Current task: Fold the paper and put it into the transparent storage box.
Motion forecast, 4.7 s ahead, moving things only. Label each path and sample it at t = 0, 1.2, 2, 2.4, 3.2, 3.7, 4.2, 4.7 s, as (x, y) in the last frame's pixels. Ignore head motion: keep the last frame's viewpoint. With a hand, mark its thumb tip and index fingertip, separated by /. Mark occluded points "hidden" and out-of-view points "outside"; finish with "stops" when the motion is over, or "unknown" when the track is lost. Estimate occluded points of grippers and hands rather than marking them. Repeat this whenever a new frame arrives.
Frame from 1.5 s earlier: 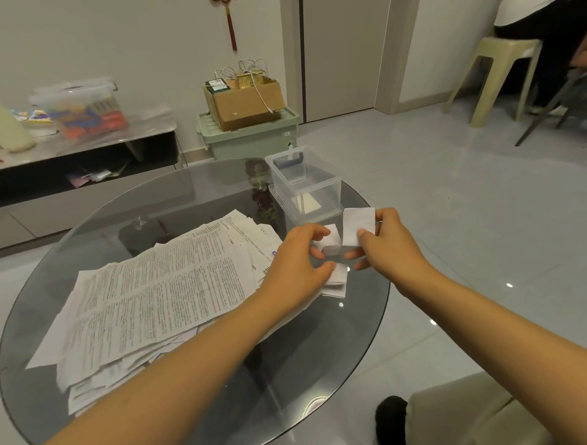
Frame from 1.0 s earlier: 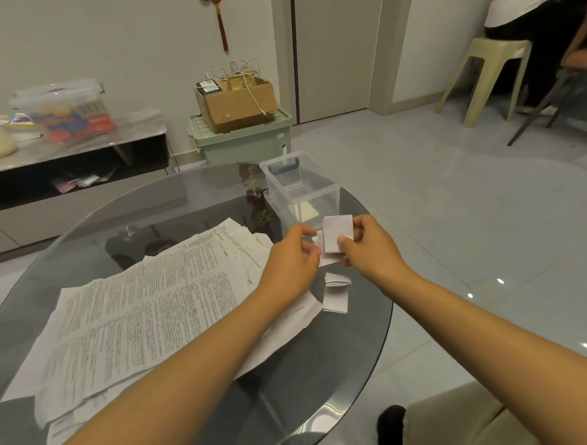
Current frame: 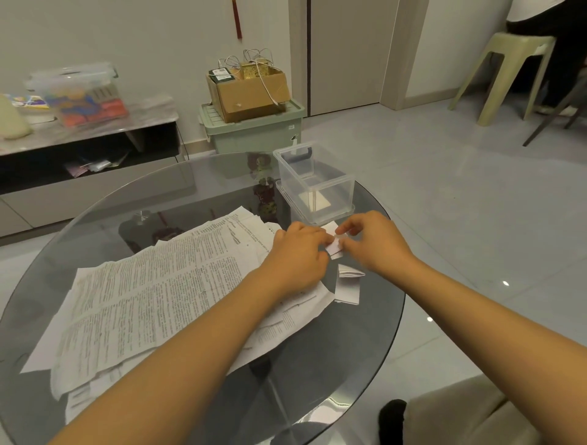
small folded white paper: (333, 239) (347, 262) stops
densely printed leaflet: (151, 303) (151, 296) (202, 298) (198, 301) (198, 313) (192, 290) (194, 288) (181, 291)
left hand: (321, 246)/(336, 231) (217, 313)/(216, 284) (148, 301)/(172, 306) (131, 300)/(150, 288) (206, 344)/(194, 289) (160, 283)/(154, 285) (176, 292)/(152, 264) (151, 271)/(154, 256)
right hand: (339, 236)/(336, 231) (238, 306)/(230, 288) (242, 305)/(249, 300) (232, 294)/(231, 265) (209, 339)/(200, 291) (215, 273)/(221, 251) (224, 279)/(220, 243) (181, 314)/(186, 284)

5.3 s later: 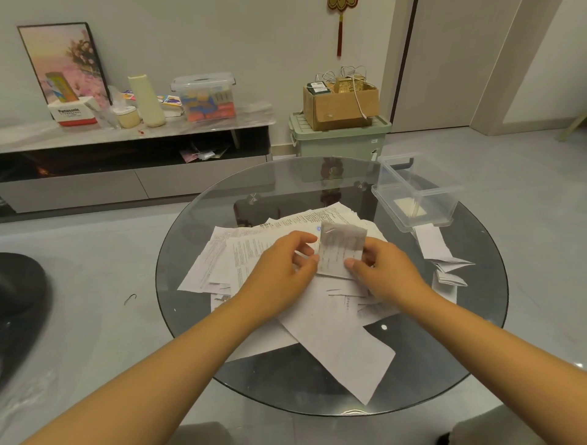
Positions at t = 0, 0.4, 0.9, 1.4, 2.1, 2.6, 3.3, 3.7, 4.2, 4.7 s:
small folded white paper: (452, 264) (452, 264) (452, 264) (452, 264) (452, 264) (452, 264) (452, 264) (452, 264) (435, 253) (436, 255)
densely printed leaflet: (340, 250) (343, 250) (348, 256) (338, 249) (335, 253) (352, 234) (455, 222) (467, 223) (434, 237) (435, 243)
left hand: (316, 251)/(319, 236) (343, 271)/(341, 253) (342, 249)/(341, 252) (326, 243)/(328, 224) (335, 252)/(329, 238) (348, 226)/(350, 230) (453, 248)/(433, 217) (466, 270)/(456, 238) (423, 245)/(418, 222) (425, 237)/(424, 239)
right hand: (345, 254)/(344, 247) (337, 264)/(347, 236) (347, 259)/(338, 243) (347, 246)/(352, 231) (336, 247)/(336, 244) (359, 226)/(356, 230) (479, 213)/(473, 214) (488, 219)/(484, 222) (457, 237)/(451, 235) (447, 246)/(431, 238)

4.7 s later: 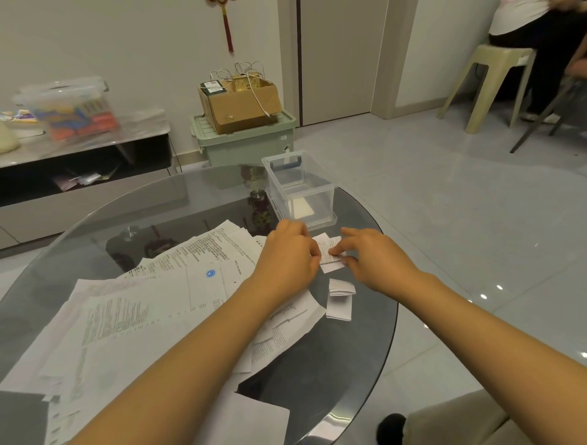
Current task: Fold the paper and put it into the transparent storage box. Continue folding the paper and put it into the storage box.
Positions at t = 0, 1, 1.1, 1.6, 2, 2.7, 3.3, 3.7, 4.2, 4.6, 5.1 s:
small folded white paper: (331, 263) (322, 251) (320, 250) (326, 253) (325, 253) (327, 248) (325, 250) (334, 247) (326, 247) (321, 223) (305, 154)
thick folded white paper: (340, 299) (326, 257) hidden hidden hidden hidden (327, 255) (334, 250) (326, 251) (321, 228) (304, 153)
densely printed leaflet: (330, 250) (321, 244) (320, 246) (325, 249) (324, 248) (326, 245) (323, 244) (334, 244) (326, 243) (321, 218) (306, 154)
left hand: (318, 247)/(320, 248) (311, 257)/(318, 241) (325, 262)/(318, 242) (326, 255)/(323, 245) (336, 262)/(327, 247) (335, 255)/(322, 249) (321, 239)/(321, 231) (326, 252)/(345, 218) (322, 253)/(327, 223) (317, 227)/(319, 189) (294, 150)/(300, 147)
right hand: (341, 252)/(327, 245) (328, 241)/(318, 232) (326, 255)/(313, 244) (330, 265)/(316, 240) (330, 258)/(316, 244) (332, 250)/(322, 250) (332, 247)/(327, 246) (321, 257)/(327, 247) (320, 258)/(324, 245) (328, 222)/(333, 221) (314, 155)/(317, 161)

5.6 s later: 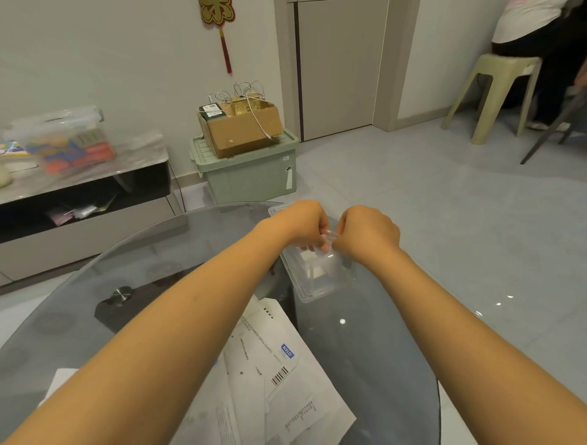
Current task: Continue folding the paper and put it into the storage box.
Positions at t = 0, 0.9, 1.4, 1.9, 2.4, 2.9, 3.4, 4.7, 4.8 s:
small folded white paper: (327, 246) (323, 261) hidden hidden hidden hidden hidden hidden hidden
thick folded white paper: (327, 249) (323, 264) hidden hidden hidden hidden hidden hidden hidden
densely printed leaflet: (327, 243) (323, 259) hidden hidden hidden hidden hidden hidden hidden
left hand: (323, 249)/(319, 246) (322, 250)/(318, 222) (320, 241)/(317, 220) (243, 391)/(250, 362) (194, 444)/(202, 389) outside/(198, 390) outside/(210, 423) (206, 436)/(185, 425) (209, 442)/(190, 423)
right hand: (339, 236)/(341, 228) (333, 238)/(330, 227) (336, 253)/(324, 240) (262, 387)/(245, 369) (223, 434)/(212, 398) outside outside (240, 432)/(256, 416) (237, 436)/(254, 396)

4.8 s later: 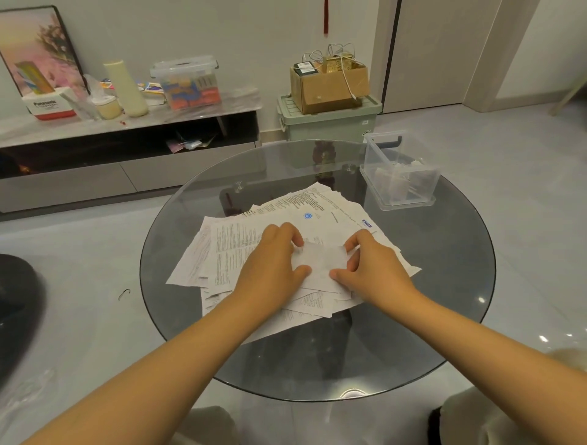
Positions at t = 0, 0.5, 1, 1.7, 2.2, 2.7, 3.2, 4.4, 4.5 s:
white paper slip: (322, 266) (324, 278) (331, 266) (340, 280) (350, 287) (397, 249) (421, 230) (428, 231) (428, 231)
left hand: (312, 262)/(304, 244) (325, 282)/(324, 265) (330, 267)/(319, 255) (320, 269)/(326, 266) (344, 293)/(348, 275) (393, 266)/(397, 248) (422, 249)/(422, 231) (322, 293)/(323, 273) (315, 287)/(317, 280)
right hand: (328, 269)/(343, 248) (321, 283)/(325, 270) (329, 266)/(334, 257) (347, 287)/(342, 271) (357, 286)/(349, 286) (411, 243)/(400, 244) (430, 235)/(426, 219) (333, 279)/(323, 273) (331, 286)/(326, 280)

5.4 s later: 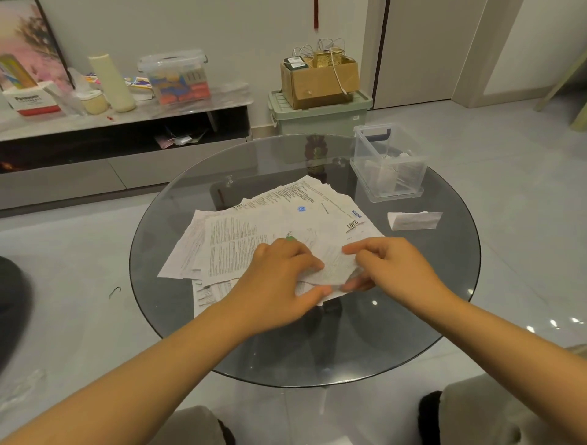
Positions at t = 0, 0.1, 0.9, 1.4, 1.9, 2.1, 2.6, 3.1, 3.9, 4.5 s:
thin white receipt slip: (328, 260) (327, 269) (309, 253) (310, 261) (310, 265) (308, 266) (327, 263) (408, 234) (405, 226) (414, 226)
left hand: (330, 286)/(325, 262) (334, 296)/(326, 263) (304, 268)/(300, 218) (314, 270)/(313, 249) (302, 263)/(307, 242) (306, 268)/(301, 242) (318, 260)/(317, 250) (390, 232)/(395, 226) (395, 222)/(391, 210) (384, 232)/(395, 237)
right hand: (359, 255)/(339, 251) (357, 264)/(335, 256) (324, 259)/(336, 258) (316, 273)/(308, 248) (321, 251)/(322, 247) (318, 260)/(314, 242) (334, 262)/(336, 251) (421, 229)/(413, 227) (419, 220)/(415, 208) (441, 231)/(412, 219)

